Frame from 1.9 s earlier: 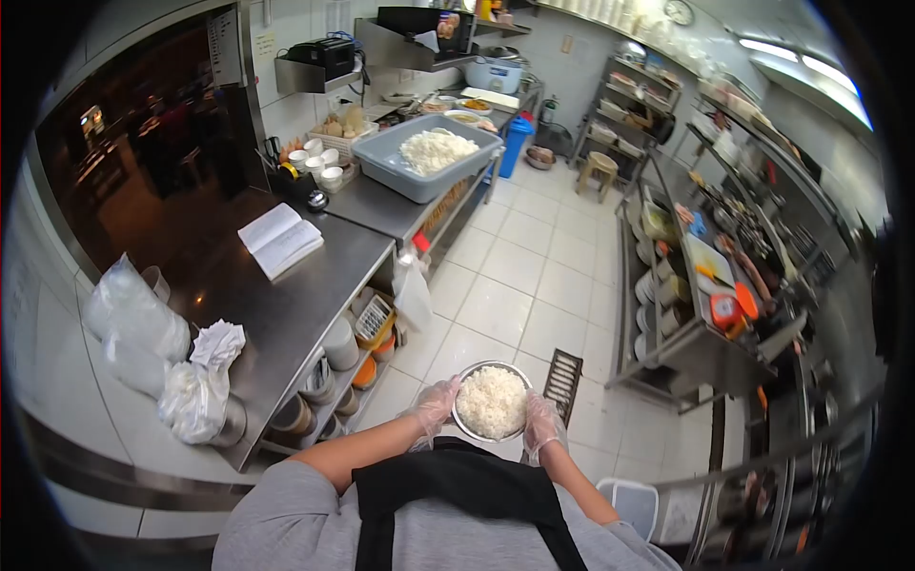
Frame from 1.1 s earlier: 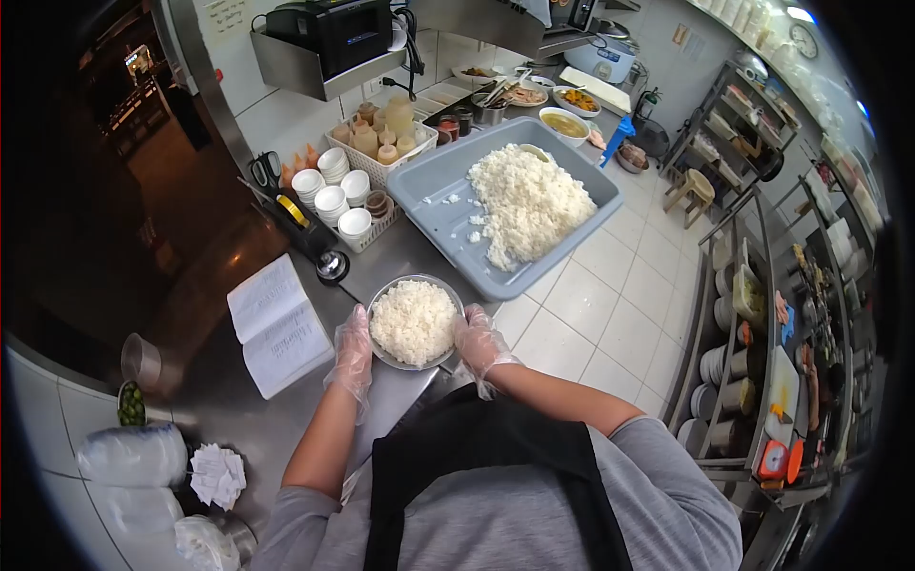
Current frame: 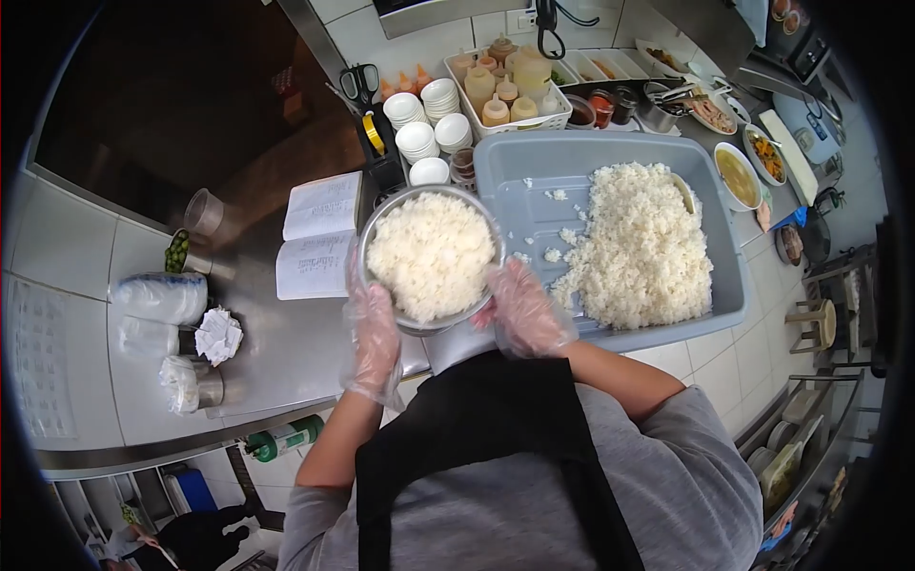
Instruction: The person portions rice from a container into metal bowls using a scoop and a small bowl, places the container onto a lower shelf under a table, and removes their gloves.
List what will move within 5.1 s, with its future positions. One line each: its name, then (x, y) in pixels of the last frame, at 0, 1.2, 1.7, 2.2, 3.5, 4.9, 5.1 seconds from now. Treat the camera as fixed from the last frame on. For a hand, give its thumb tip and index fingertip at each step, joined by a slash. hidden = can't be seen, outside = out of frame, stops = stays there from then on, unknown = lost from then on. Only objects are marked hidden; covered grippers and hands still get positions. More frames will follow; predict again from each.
metal bowl: (430, 257) (555, 249) (555, 249) (555, 249) (555, 246) (693, 261) (693, 261)
left hand: (372, 293)/(357, 272) (291, 321)/(289, 310) (341, 306)/(350, 297) (357, 337)/(348, 307) (375, 282)/(358, 259) (371, 309)/(365, 295) (369, 323)/(362, 310)
right hand: (483, 271)/(476, 277) (694, 298)/(694, 293) (717, 186)/(713, 179) (618, 256)/(616, 243) (603, 242)/(605, 246) (569, 224)/(567, 221) (624, 213)/(623, 196)

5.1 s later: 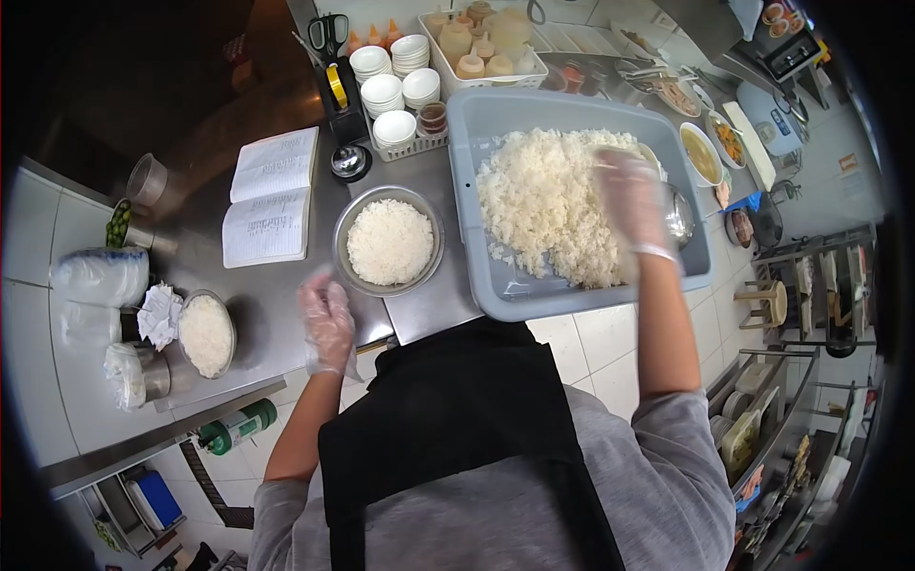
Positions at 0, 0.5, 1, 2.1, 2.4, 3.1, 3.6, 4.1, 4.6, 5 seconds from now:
gray plastic tub of rice: (578, 203) (574, 200) (565, 204) (462, 245) (434, 247) (424, 264) (441, 259) (440, 258) (435, 257) (410, 262)
metal bowl: (389, 240) (389, 240) (385, 247) (260, 293) (245, 285) (228, 284) stops
left hand: (329, 286)/(320, 272) (338, 264)/(312, 256) (339, 275)/(337, 277) (250, 332)/(255, 328) (237, 328)/(245, 320) (217, 364)/(227, 362) (202, 362)/(188, 340) (197, 354)/(184, 343) (161, 353)/(158, 351) (179, 362)/(183, 359)
right hand: (606, 170)/(604, 154) (710, 219)/(711, 221) (698, 222)/(704, 215) (624, 301)/(638, 290) (603, 302)/(618, 286) (590, 331)/(600, 310) (590, 327)/(604, 310) (581, 327)/(595, 312) (575, 327)/(596, 311) (548, 334)/(567, 317)

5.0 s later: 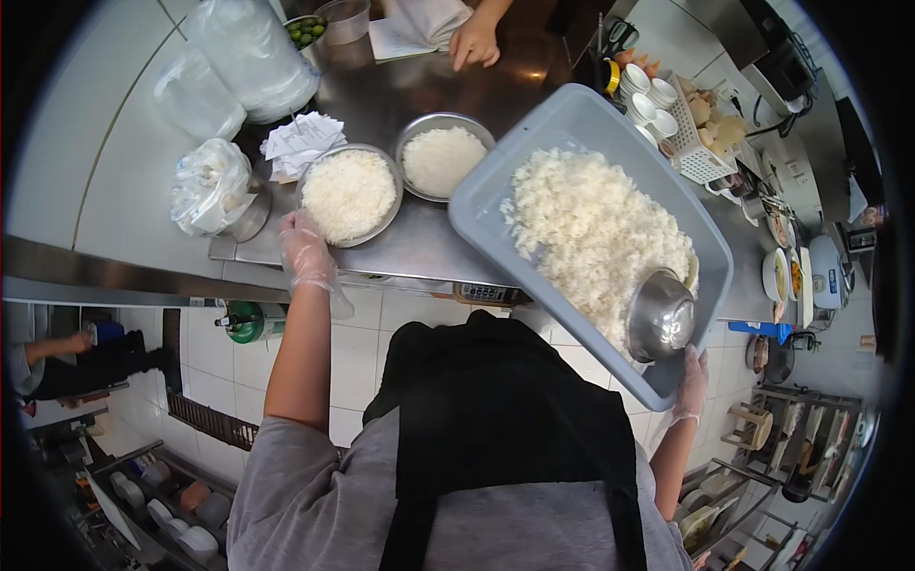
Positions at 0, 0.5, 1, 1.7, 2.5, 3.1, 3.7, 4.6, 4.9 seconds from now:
gray plastic tub of rice: (593, 240) (557, 214) (577, 220) (606, 251) (596, 229) stops
metal bowl: (349, 196) (349, 189) (372, 203) (424, 226) (424, 226) (424, 226) (424, 226) (402, 259) (418, 264)
left hand: (302, 211)/(305, 210) (324, 236)/(326, 239) (353, 255)/(358, 265) (579, 362)/(548, 333) (746, 356)/(753, 347) (766, 339)/(785, 319) (436, 331)/(432, 316) (358, 292)/(363, 300) (381, 303)/(385, 307)
right hand: (692, 347)/(695, 342) (643, 340)/(642, 333) (643, 361)/(636, 353) (693, 355)/(678, 351) (690, 426)/(689, 435) (681, 430)/(679, 435) (680, 434)/(677, 438) (435, 229)/(439, 225) (450, 225)/(455, 226)

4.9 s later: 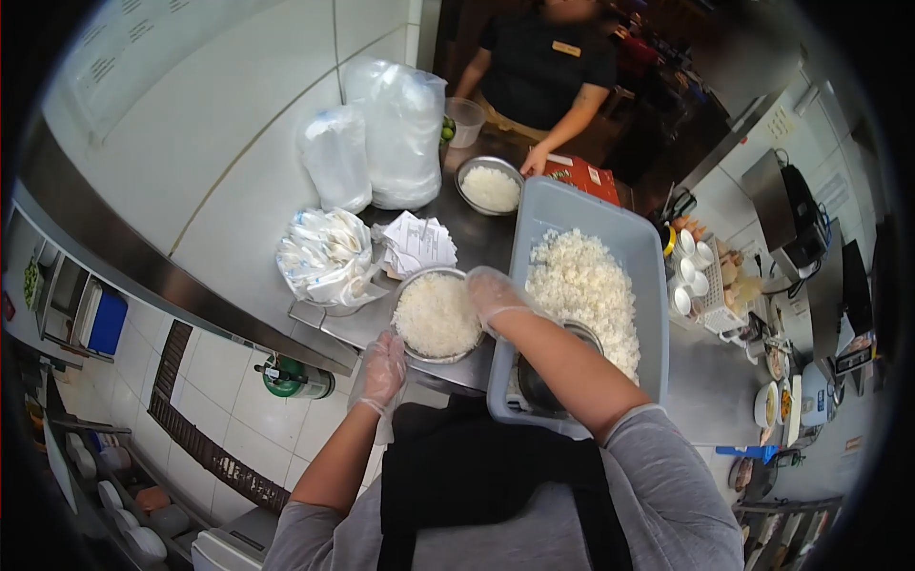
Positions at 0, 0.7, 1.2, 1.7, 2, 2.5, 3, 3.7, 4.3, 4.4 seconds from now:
metal bowl: (437, 314) (451, 312) (450, 296) (610, 243) (610, 243) (621, 248) (643, 276) (631, 348) (632, 332) (642, 311)
left hand: (397, 339)/(398, 344) (401, 326)/(404, 335) (399, 306)/(400, 311) (465, 226)/(455, 204) (561, 257)/(554, 253) (608, 239)/(596, 234) (573, 251)/(568, 241) (519, 344)/(523, 323) (550, 353)/(555, 335) (548, 354)/(553, 336)
right hand: (472, 286)/(474, 291) (478, 281)/(479, 277) (489, 257)/(485, 262) (715, 300)/(717, 294) (692, 314)/(692, 307) (654, 297)/(653, 290) (661, 296)/(657, 301) (643, 393)/(641, 381) (632, 373)/(637, 358) (658, 344)/(661, 336)

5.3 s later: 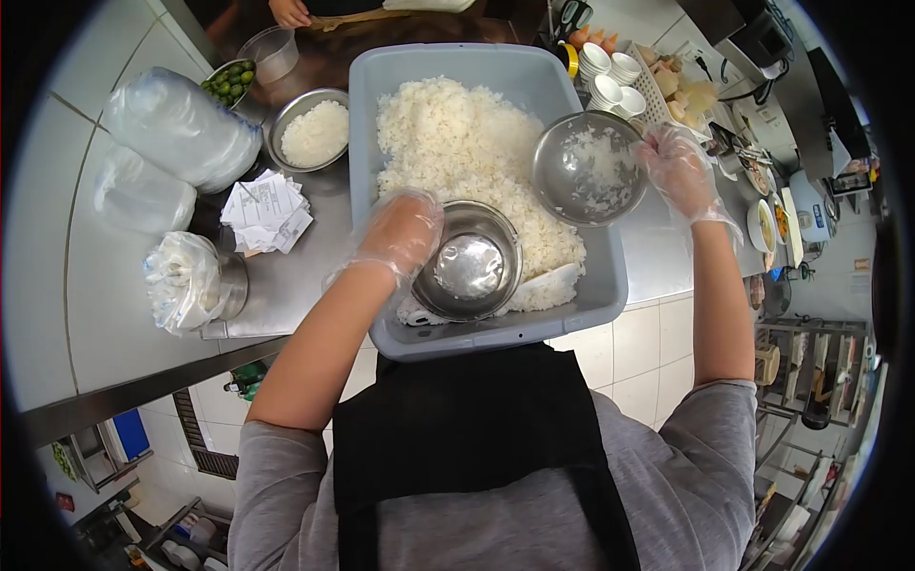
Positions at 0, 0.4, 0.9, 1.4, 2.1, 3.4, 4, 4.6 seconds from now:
gray plastic tub of rice: (480, 197) (480, 197) (480, 197) (480, 197) (477, 189) (473, 199) (491, 204) (496, 215)
metal bowl: (465, 260) (467, 262) (471, 252) (553, 268) hidden hidden hidden hidden
metal bowl: (590, 168) (624, 202) (610, 232) (539, 243) (539, 243) (537, 249) (692, 239) (697, 235)
left hand: (438, 209)/(428, 215) (444, 204)/(431, 213) (435, 206)/(433, 212) (505, 247)/(494, 173) (292, 165)/(285, 161) (372, 228)/(375, 232) (412, 264)/(386, 251) (378, 187)/(366, 183)
right hand: (643, 147)/(654, 151) (674, 193)/(678, 203) (664, 228)/(668, 226) (647, 246)/(640, 238) (582, 271)/(582, 275) (581, 262)/(581, 238) (699, 251)/(696, 245) (583, 320)/(568, 312)

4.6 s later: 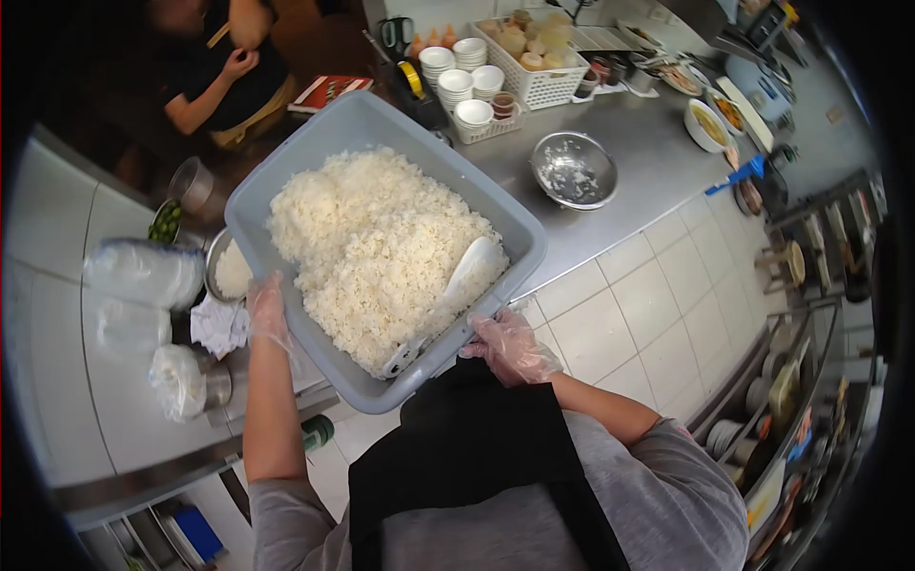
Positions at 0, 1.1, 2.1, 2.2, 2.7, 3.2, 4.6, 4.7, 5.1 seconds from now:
gray plastic tub of rice: (383, 250) (427, 249) (468, 220) stops
metal bowl: (575, 170) (575, 152) (676, 108) (647, 110) (269, 326) (301, 312) (298, 312) stops
white plastic rice scoop: (469, 278) (469, 278) (469, 278) (469, 278) (469, 278) (469, 278) (470, 162) (469, 161) (460, 212)
left hand: (276, 269)/(274, 267) (270, 254)/(261, 245) (352, 313)/(317, 291) (339, 304)/(306, 277) (254, 345)/(256, 332) (271, 333)/(261, 323) (267, 329)/(264, 317) stops
right hand: (476, 315)/(465, 312) (603, 174)/(606, 175) (708, 95)/(703, 76) (682, 84)/(676, 58) (302, 304)/(308, 276) (586, 165)/(592, 166) (506, 155)/(499, 142) (507, 154)/(498, 139) (468, 190)/(492, 191)

